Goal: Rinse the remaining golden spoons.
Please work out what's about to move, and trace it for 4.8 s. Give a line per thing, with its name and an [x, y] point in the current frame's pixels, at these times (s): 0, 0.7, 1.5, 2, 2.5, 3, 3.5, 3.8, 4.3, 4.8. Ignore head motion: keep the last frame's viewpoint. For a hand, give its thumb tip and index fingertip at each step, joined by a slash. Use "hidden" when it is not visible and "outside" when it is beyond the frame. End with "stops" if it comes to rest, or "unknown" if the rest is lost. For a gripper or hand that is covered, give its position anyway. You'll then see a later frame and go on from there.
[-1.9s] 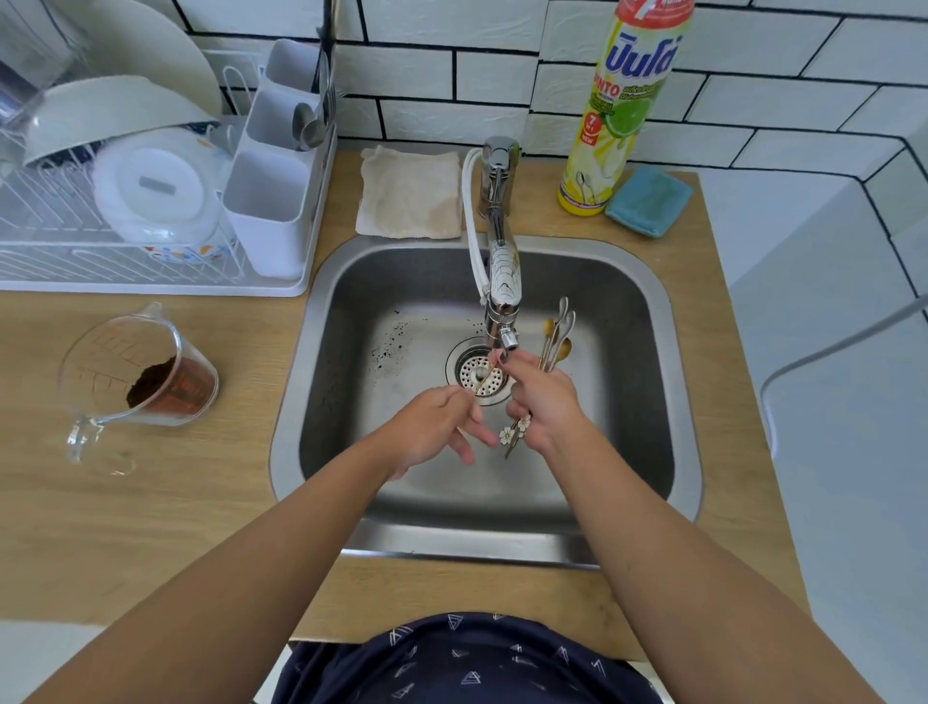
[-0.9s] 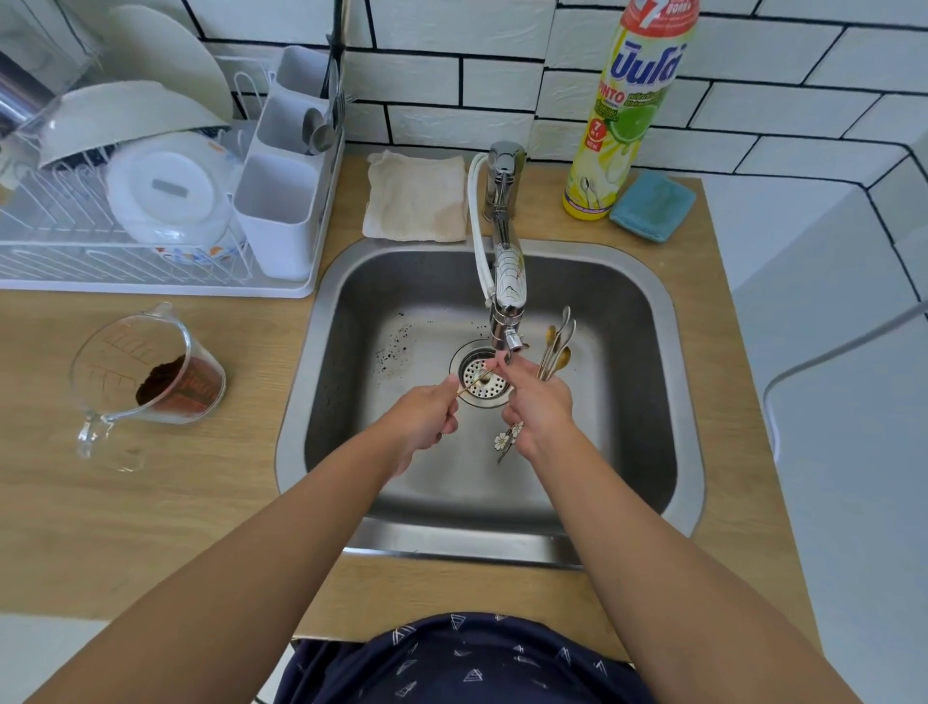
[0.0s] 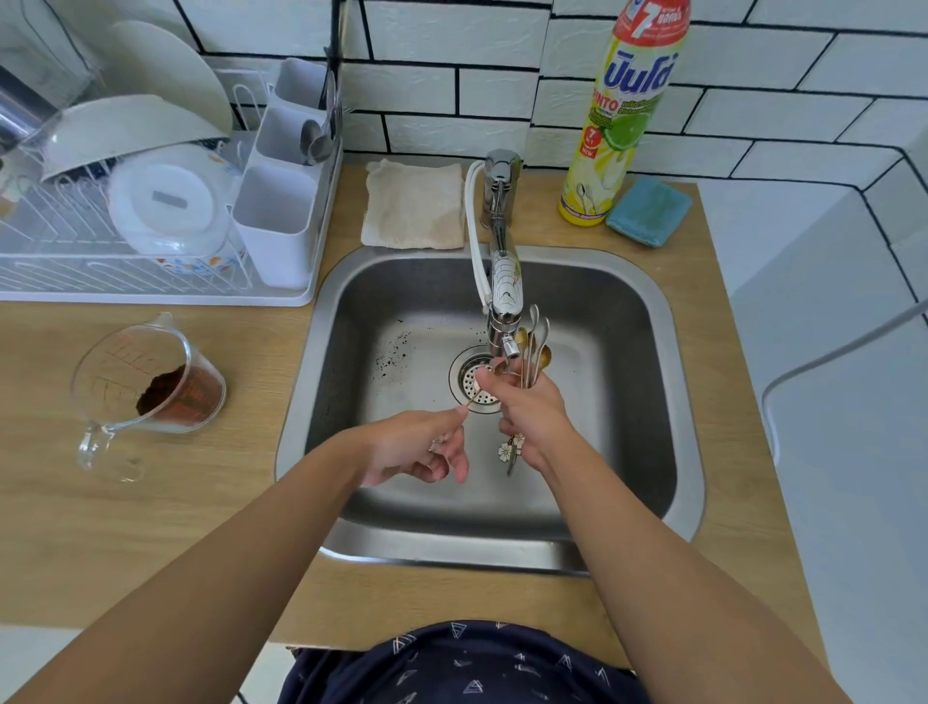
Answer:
bunch of gold and silver spoons: [525, 385] [522, 382] [531, 383] [517, 386] [521, 384] [519, 388] [528, 389] [516, 389] [532, 382] [556, 374]
golden spoon with flower handle: [465, 412] [467, 403] [474, 402] [465, 407] [464, 411] [463, 410] [464, 426] [466, 412] [482, 386] [497, 372]
left hand: [466, 407]/[449, 451] [453, 412]/[458, 427] [468, 407]/[467, 413] [460, 405]/[464, 434] [457, 410]/[460, 437] [460, 418]/[453, 438] [469, 414]/[475, 437] [465, 405]/[471, 428] [482, 377]/[489, 393] [502, 362]/[507, 380]
right hand: [476, 372]/[490, 367] [489, 364]/[489, 372] [513, 359]/[497, 377] [482, 365]/[481, 374] [478, 370]/[486, 370] [481, 365]/[476, 373] [496, 368]/[493, 383] [482, 363]/[473, 377] [495, 361]/[490, 367] [530, 345]/[512, 357]

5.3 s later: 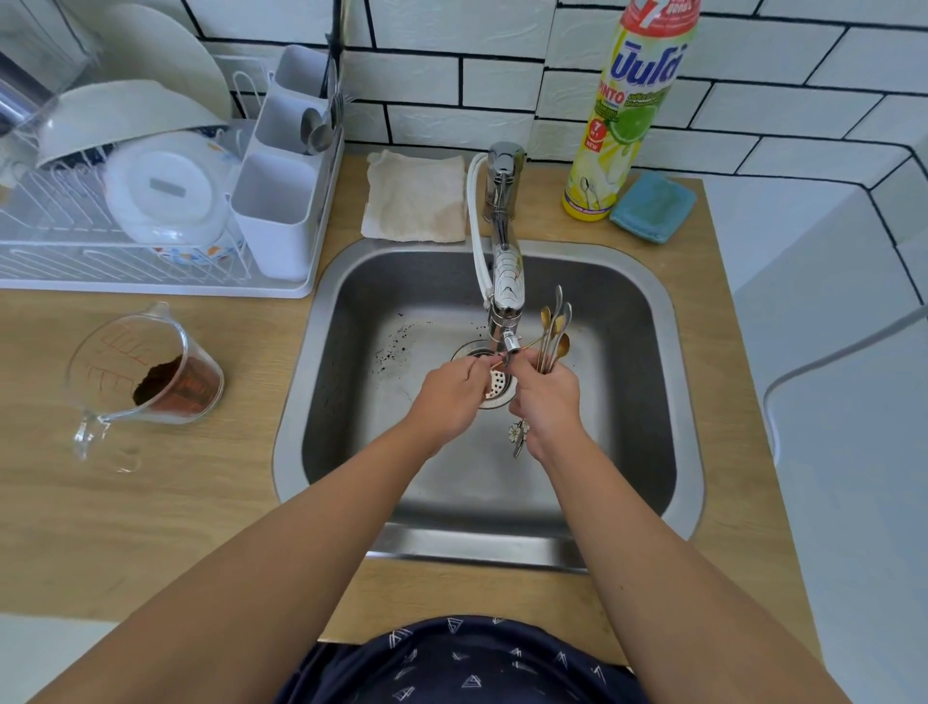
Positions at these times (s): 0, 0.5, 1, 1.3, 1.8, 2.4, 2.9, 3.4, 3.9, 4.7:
bunch of gold and silver spoons: [542, 370] [546, 372] [556, 368] [563, 361] [552, 368] [518, 359] [482, 390] [465, 402] stops
left hand: [485, 356]/[485, 393] [501, 356]/[486, 391] [482, 364]/[488, 366] [494, 363]/[497, 386] [529, 402]/[500, 416] [504, 383]/[507, 403] [484, 389]/[479, 418] [461, 412]/[462, 438] [465, 421]/[466, 435] [462, 412]/[466, 438]
right hand: [508, 350]/[509, 363] [509, 350]/[510, 363] [520, 339]/[525, 355] [525, 333]/[528, 353] [545, 340]/[545, 360] [507, 325]/[468, 341] [466, 347]/[438, 360] [486, 355]/[481, 325] [478, 378]/[489, 357] [498, 361]/[495, 368]

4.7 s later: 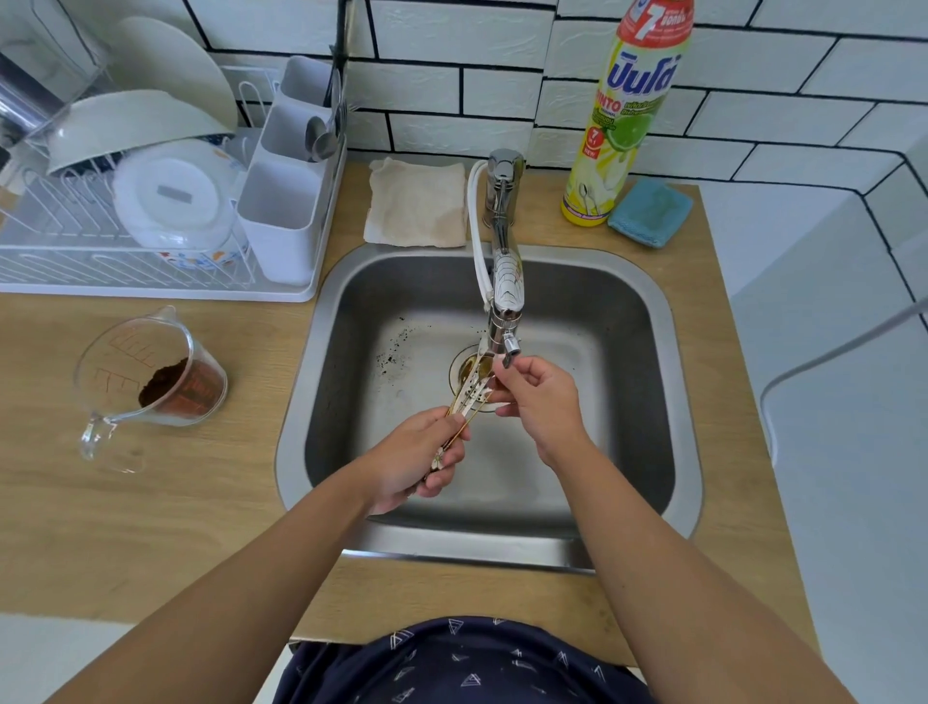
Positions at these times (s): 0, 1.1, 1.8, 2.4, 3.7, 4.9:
bunch of gold and silver spoons: [463, 406] [464, 421] [466, 418] [474, 421] [571, 356] [478, 419]
left hand: [462, 413]/[467, 439] [465, 415]/[482, 429] [465, 403]/[482, 420] [478, 403]/[498, 425] [532, 355]/[546, 374] [481, 417]/[484, 441]
right hand: [498, 364]/[495, 370] [493, 356]/[485, 355] [474, 374]/[474, 365] [478, 372]/[477, 361] [590, 327]/[583, 331] [490, 378]/[489, 373]

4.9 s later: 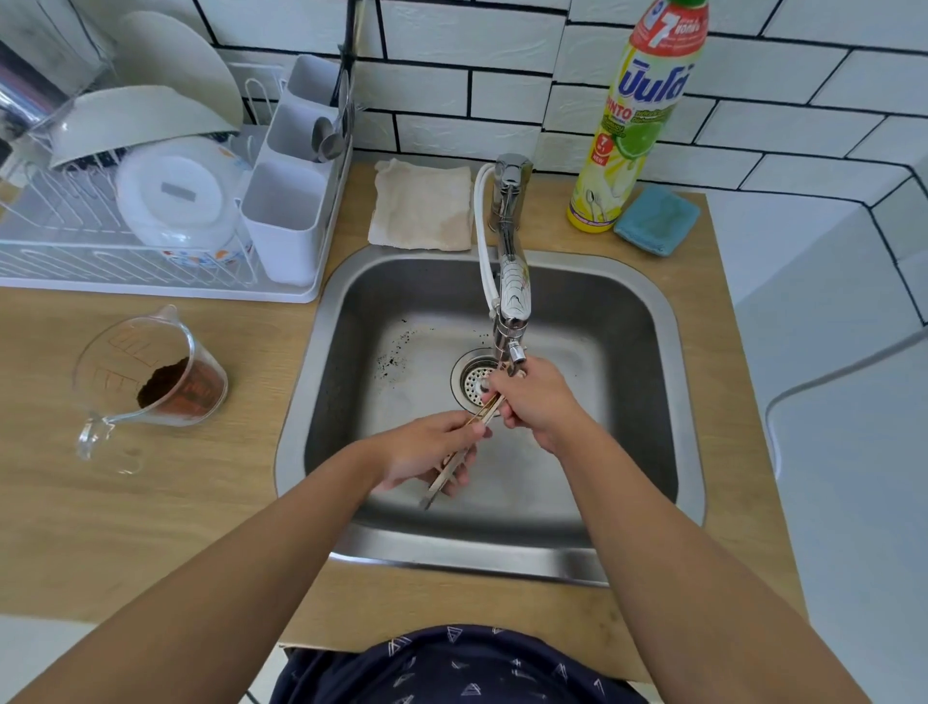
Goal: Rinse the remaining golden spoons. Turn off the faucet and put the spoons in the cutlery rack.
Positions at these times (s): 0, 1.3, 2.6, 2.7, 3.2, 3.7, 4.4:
bunch of gold and silver spoons: [480, 425] [443, 397] [395, 381] [398, 376] [395, 373] [402, 321] [389, 378]
left hand: [483, 424]/[485, 448] [443, 400]/[436, 426] [393, 420]/[384, 392] [399, 379]/[387, 385] [403, 380]/[394, 397] [409, 337]/[404, 361] [390, 389]/[381, 393]
right hand: [493, 384]/[492, 379] [480, 351]/[468, 351] [551, 346]/[548, 335] [562, 268]/[550, 228] [530, 272]/[519, 220] [611, 328]/[630, 340] [531, 406]/[541, 391]

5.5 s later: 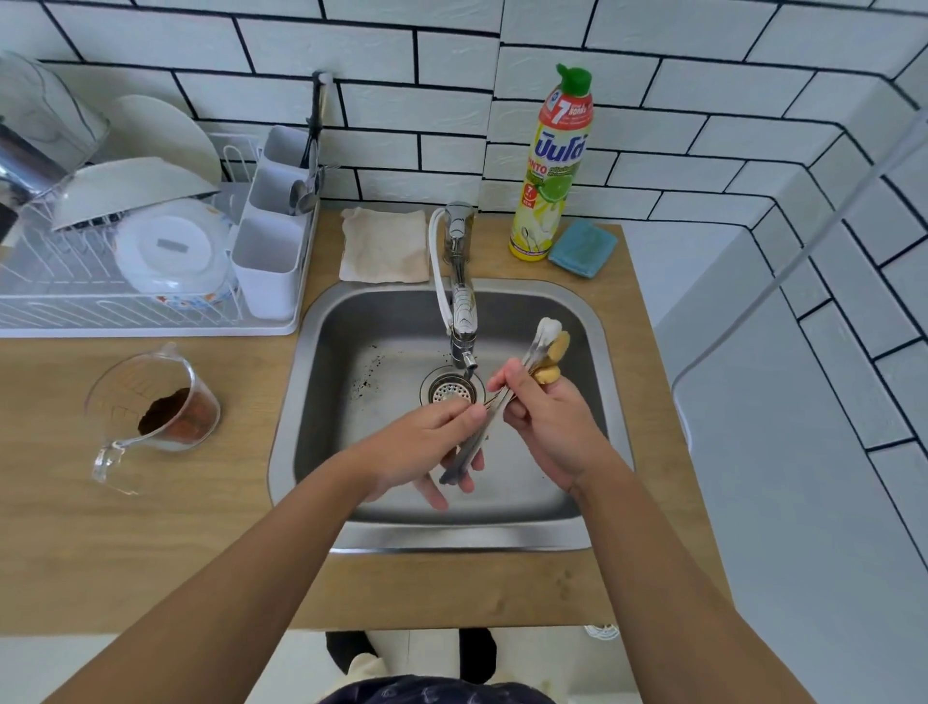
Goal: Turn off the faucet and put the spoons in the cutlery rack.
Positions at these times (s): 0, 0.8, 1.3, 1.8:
bunch of gold and silver spoons: [508, 392] [505, 378] [482, 263] [301, 168]
left hand: [486, 407]/[483, 438] [357, 344]/[419, 349] [275, 259]/[332, 261] [162, 148]/[223, 179]
right hand: [510, 362]/[492, 387] [506, 354]/[479, 372] [482, 234]/[438, 263] [287, 159]/[274, 203]

